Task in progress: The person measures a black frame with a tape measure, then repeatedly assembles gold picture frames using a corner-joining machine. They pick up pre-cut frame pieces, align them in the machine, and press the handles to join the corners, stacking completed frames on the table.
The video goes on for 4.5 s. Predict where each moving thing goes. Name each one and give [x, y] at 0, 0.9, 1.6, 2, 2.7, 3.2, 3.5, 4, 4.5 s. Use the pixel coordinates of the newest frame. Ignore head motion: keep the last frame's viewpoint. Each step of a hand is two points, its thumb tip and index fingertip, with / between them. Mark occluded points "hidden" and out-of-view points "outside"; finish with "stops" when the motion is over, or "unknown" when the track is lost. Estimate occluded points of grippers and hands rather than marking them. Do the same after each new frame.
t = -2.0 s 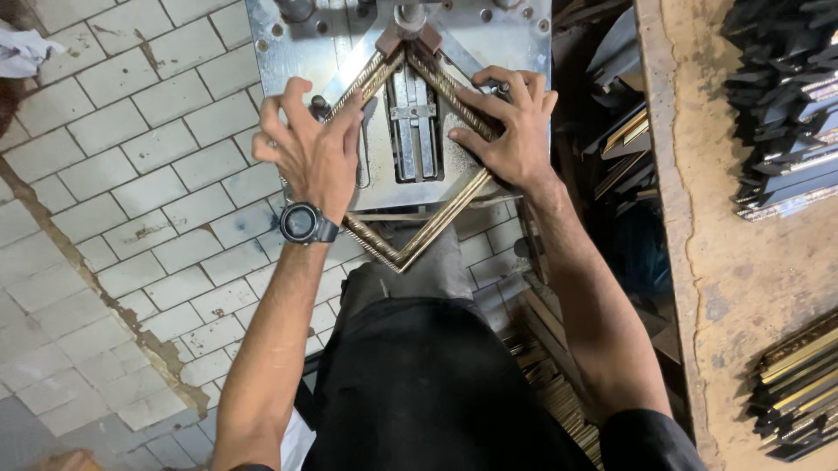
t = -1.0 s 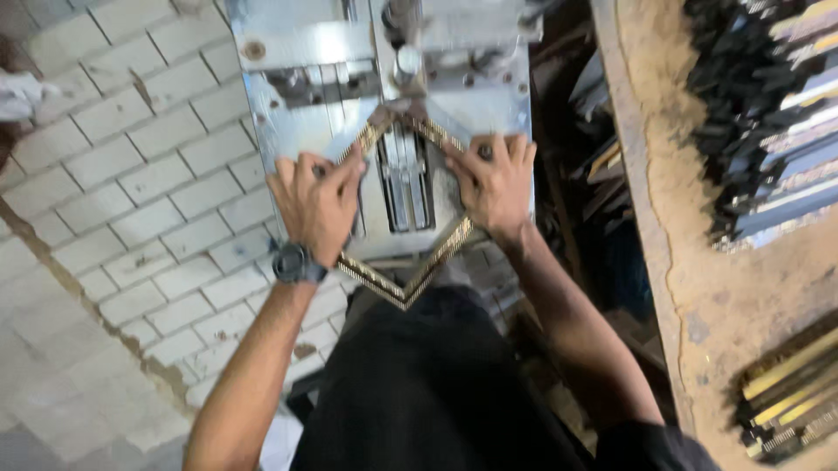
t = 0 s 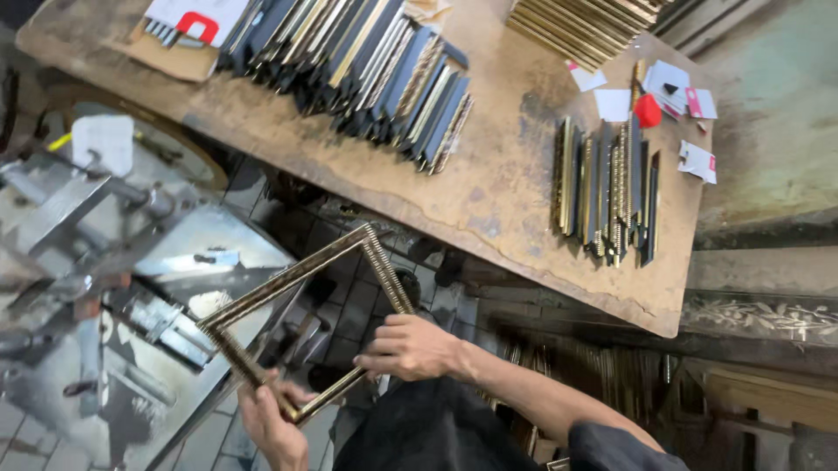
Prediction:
short gold frame strip: hidden hidden [337, 116] [89, 298] [16, 361] [6, 355] [11, 352] outside [17, 301]
long gold frame strip: hidden hidden [649, 168] [410, 199] [145, 269] [153, 273] [144, 269] [146, 265] [105, 235]
left hand: [263, 379]/[265, 369] [403, 73]/[376, 47] [354, 154]/[336, 144] [112, 359]/[85, 341] [58, 361]/[20, 353] [56, 366]/[22, 355] [53, 355]/[25, 348] [40, 353]/[14, 344] [55, 359]/[39, 352]
right hand: [372, 367]/[358, 351] outside [654, 192]/[649, 193] [447, 233]/[438, 202] [140, 280]/[113, 268] [150, 278]/[117, 268] [138, 280]/[117, 267] [137, 278]/[113, 265] [125, 273]/[91, 259]

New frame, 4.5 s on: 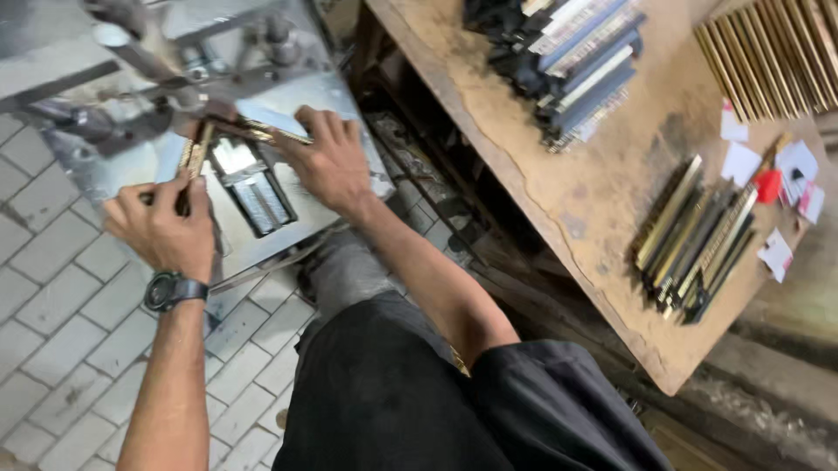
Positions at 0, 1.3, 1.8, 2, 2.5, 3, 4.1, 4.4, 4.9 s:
short gold frame strip: [194, 164] [132, 231] [132, 231] [132, 231] [132, 231] [132, 231] [132, 231] [146, 289] [170, 386]
long gold frame strip: [272, 135] [239, 182] [239, 182] [239, 182] [239, 182] [239, 182] [239, 182] [309, 241] [216, 263]
short gold frame strip: hidden [622, 84] [194, 308] [86, 362] [157, 222] [163, 211] [155, 208] [147, 226] [233, 218]
long gold frame strip: hidden [728, 268] [310, 224] [201, 195] [272, 189] [253, 172] [253, 170] [237, 178] [329, 282]
left hand: [201, 220]/[192, 210] [577, 89]/[567, 82] [205, 357]/[203, 337] [109, 418]/[91, 398] [164, 250]/[153, 241] [178, 222]/[163, 207] [168, 211]/[157, 203] [239, 232]/[234, 211] [155, 303]/[151, 295]
right hand: [287, 180]/[268, 159] [712, 288]/[728, 286] [392, 261]/[374, 244] [261, 217]/[211, 198] [302, 211]/[288, 193] [270, 180]/[250, 164] [259, 176]/[251, 160] [265, 194]/[246, 161] [280, 219]/[267, 203]

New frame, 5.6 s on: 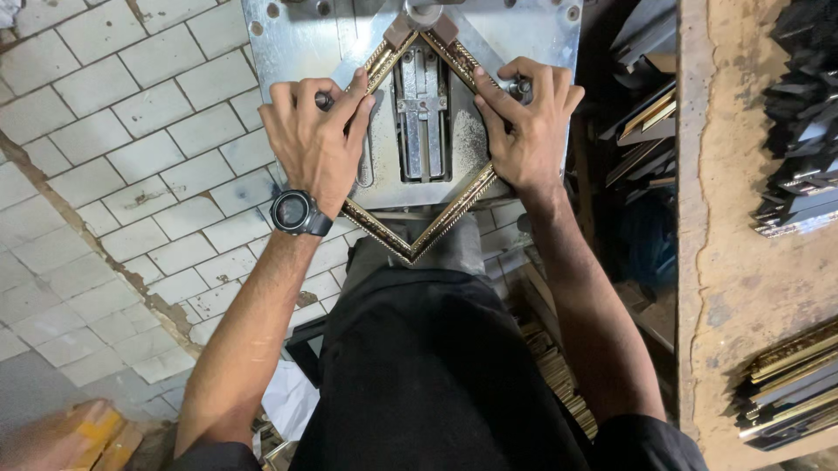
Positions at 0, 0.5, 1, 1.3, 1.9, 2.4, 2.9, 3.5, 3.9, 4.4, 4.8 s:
short gold frame strip: [371, 225] [368, 262] [360, 218] [367, 250] [408, 267] [442, 154] [472, 104] [466, 88] [468, 49] [513, 121] [668, 342]
long gold frame strip: [368, 81] [369, 83] [368, 73] [372, 93] [320, 291] [416, 235] [457, 214] [453, 207] [454, 192] [424, 223] [466, 300]
short gold frame strip: [462, 68] [471, 69] [466, 65] [470, 83] [233, 210] [286, 218] [369, 232] [363, 223] [363, 207] [329, 212] [414, 213]
long gold frame strip: [458, 209] [461, 216] [456, 203] [459, 216] [325, 147] [302, 131] [367, 83] [366, 72] [364, 56] [343, 96] [536, 184]
left hand: [371, 96]/[366, 70] [378, 102]/[372, 79] [375, 101]/[372, 86] [380, 85]/[369, 55] [220, 286]/[240, 272] [417, 54]/[405, 48] [351, 119]/[343, 99] [375, 87]/[369, 68] [373, 92]/[367, 76] [330, 131]/[251, 130] [439, 247]/[431, 231]
right hand: [477, 98]/[476, 73] [479, 103]/[482, 78] [477, 102]/[477, 76] [481, 97]/[483, 70] [482, 139]/[501, 75] [461, 177]/[483, 91] [488, 112]/[494, 87] [480, 102]/[483, 80] [483, 101]/[480, 77] [460, 131]/[476, 77] [499, 311]/[501, 287]

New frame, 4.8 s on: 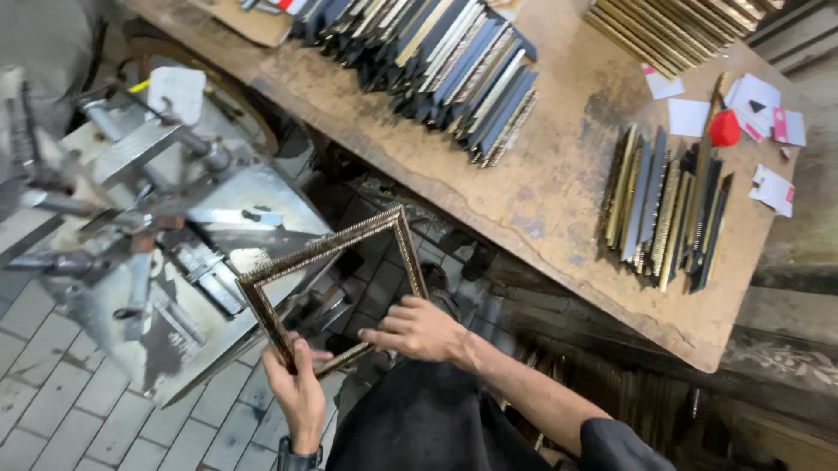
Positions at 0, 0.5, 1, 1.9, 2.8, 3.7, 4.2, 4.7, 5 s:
short gold frame strip: hidden hidden hidden [514, 65] [59, 268] [54, 248] [63, 239] [48, 242] [53, 227]
long gold frame strip: hidden hidden hidden [724, 143] [288, 205] [155, 203] [156, 196] [142, 196] [144, 182]
left hand: [299, 333]/[293, 329] [417, 203]/[387, 180] [502, 100]/[491, 64] [496, 135]/[487, 122] [113, 323]/[73, 304] [112, 261]/[89, 247] [118, 263]/[98, 250] [106, 258]/[87, 248] [109, 253]/[90, 241]
right hand: [382, 337]/[363, 320] outside [779, 38]/[779, 26] [731, 189]/[729, 190] [362, 222]/[325, 204] [186, 210]/[163, 196] [183, 207]/[166, 192] [173, 209]/[161, 194] [169, 199]/[154, 182]

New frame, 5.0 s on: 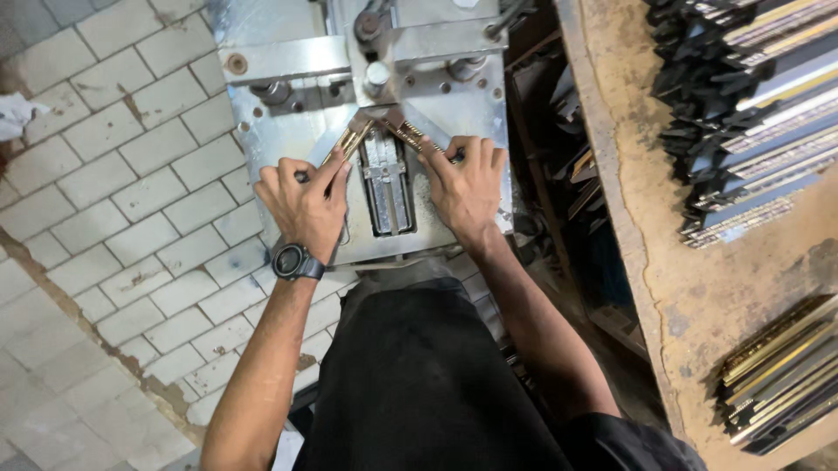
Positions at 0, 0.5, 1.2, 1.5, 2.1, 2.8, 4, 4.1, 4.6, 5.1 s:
short gold frame strip: [342, 153] [372, 237] outside stops
long gold frame strip: [426, 150] [421, 210] [778, 292] stops
short gold frame strip: hidden hidden hidden [787, 140] [673, 225] [329, 161] [328, 169] [334, 139] [326, 178] [383, 354]
long gold frame strip: hidden hidden hidden [830, 365] [774, 366] [407, 156] [422, 164] [432, 133] [397, 170] [437, 266]
left hand: [344, 175]/[339, 160] [357, 257]/[346, 251] [763, 176]/[781, 141] [751, 159]/[762, 150] [627, 245]/[640, 220] [329, 178]/[321, 158] [343, 177]/[333, 164] [331, 183]/[321, 169] [322, 187]/[310, 192] [394, 280]/[407, 247]
right hand: [422, 164]/[423, 144] [453, 264]/[466, 242] [832, 352]/outside [809, 382]/[808, 385] [733, 383]/[789, 378] [416, 179]/[417, 158] [440, 174]/[427, 150] [438, 172]/[428, 144] [425, 203]/[437, 170] [572, 309]/[596, 279]

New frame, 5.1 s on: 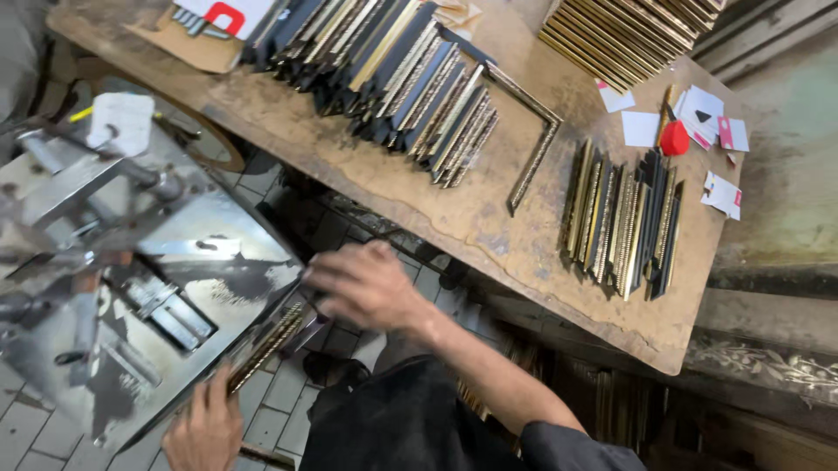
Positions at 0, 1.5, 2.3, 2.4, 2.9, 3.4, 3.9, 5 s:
short gold frame strip: [522, 93] [188, 255] [159, 249] [174, 267] [195, 258] [183, 241] [196, 243] hidden
long gold frame strip: [534, 167] [291, 326] [268, 324] [281, 336] [297, 328] [285, 312] [300, 306] hidden
short gold frame strip: [262, 455] [197, 410] [182, 416] [196, 427] [194, 414] [186, 401] [178, 406] hidden
long gold frame strip: [266, 348] [110, 324] [76, 326] [94, 341] [111, 325] [99, 318] [115, 336] [241, 433]
left hand: [233, 387]/[222, 353] [123, 341]/[98, 330] [103, 334]/[79, 327] [102, 342]/[79, 331] [124, 334]/[109, 327] [108, 337]/[89, 321] [243, 385]/[256, 372] outside
right hand: [332, 307]/[321, 277] [194, 273]/[179, 262] [175, 272]/[172, 261] [176, 278]/[167, 266] [189, 271]/[178, 262] [189, 262]/[178, 254] [197, 265]/[185, 247] [272, 362]/[270, 344]

